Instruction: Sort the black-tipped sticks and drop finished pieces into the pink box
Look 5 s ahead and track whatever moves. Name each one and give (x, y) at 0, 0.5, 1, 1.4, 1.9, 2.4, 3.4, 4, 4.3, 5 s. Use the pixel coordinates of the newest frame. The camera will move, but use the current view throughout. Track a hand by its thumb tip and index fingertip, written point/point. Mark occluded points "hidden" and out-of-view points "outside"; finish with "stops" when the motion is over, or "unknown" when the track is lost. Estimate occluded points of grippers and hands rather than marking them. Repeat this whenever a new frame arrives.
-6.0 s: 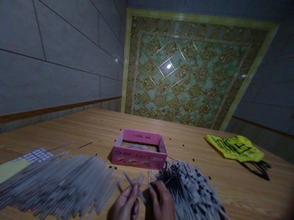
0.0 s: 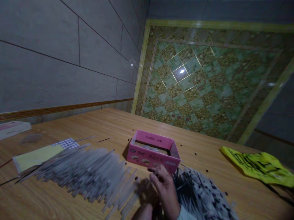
translucent plastic tube: hidden (160, 195) (154, 185) (154, 183) (148, 185) (153, 186) (149, 186) (151, 186) (156, 190) (137, 180)
thin black stick: hidden hidden hidden hidden hidden hidden (161, 206) (166, 211) (164, 199) hidden
right hand: (152, 177)/(149, 172) (168, 200)/(166, 194) (169, 202)/(166, 195) (162, 204)/(159, 197) (174, 196)/(175, 190) (168, 218)/(168, 217) outside (167, 208)/(169, 213) (178, 198)/(170, 201) (166, 198)/(163, 195)

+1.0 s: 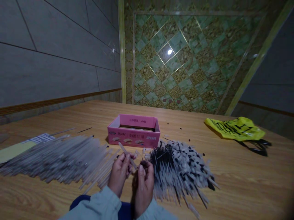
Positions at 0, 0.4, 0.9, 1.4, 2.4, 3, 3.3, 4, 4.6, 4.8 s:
translucent plastic tube: (129, 156) (129, 155) (125, 158) (129, 158) (126, 159) (127, 158) (133, 161) (113, 156) stops
thin black stick: hidden hidden hidden hidden (130, 170) (136, 174) (137, 165) hidden hidden hidden
left hand: (132, 155)/(135, 155) (132, 155)/(135, 156) (127, 155)/(131, 158) (130, 155)/(133, 159) (125, 154)/(127, 153) (129, 154)/(131, 156) (132, 160)/(132, 157) (115, 154)/(114, 155) (113, 151)/(114, 155) (114, 152)/(114, 155)
right hand: (142, 168)/(141, 163) (134, 170)/(134, 165) (148, 161)/(150, 157) (146, 181)/(146, 181) (136, 182)/(140, 187) (135, 171)/(140, 176) (144, 160)/(141, 165) (141, 165)/(139, 163) (117, 155)/(116, 152) (117, 154)/(117, 152)

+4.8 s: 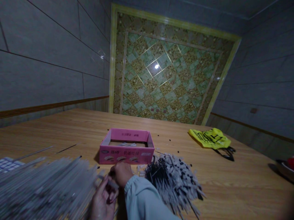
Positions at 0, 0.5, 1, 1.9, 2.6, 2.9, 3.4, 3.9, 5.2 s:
translucent plastic tube: (108, 180) (108, 180) (115, 180) (121, 181) (121, 181) (121, 181) (121, 181) (122, 182) (120, 181)
left hand: (110, 176)/(110, 180) (110, 176)/(110, 180) (116, 176)/(118, 179) (123, 176)/(123, 181) (125, 176)/(124, 183) (125, 177)/(125, 182) (125, 178)/(125, 182) (125, 178)/(125, 183) (121, 175)/(122, 181)
right hand: (111, 177)/(110, 174) (123, 169)/(121, 167) (135, 185)/(134, 183) (137, 187)/(137, 183) (136, 187)/(138, 184) (137, 186)/(138, 184) (140, 183)/(136, 187) (137, 186)/(136, 195) (138, 174)/(135, 186)

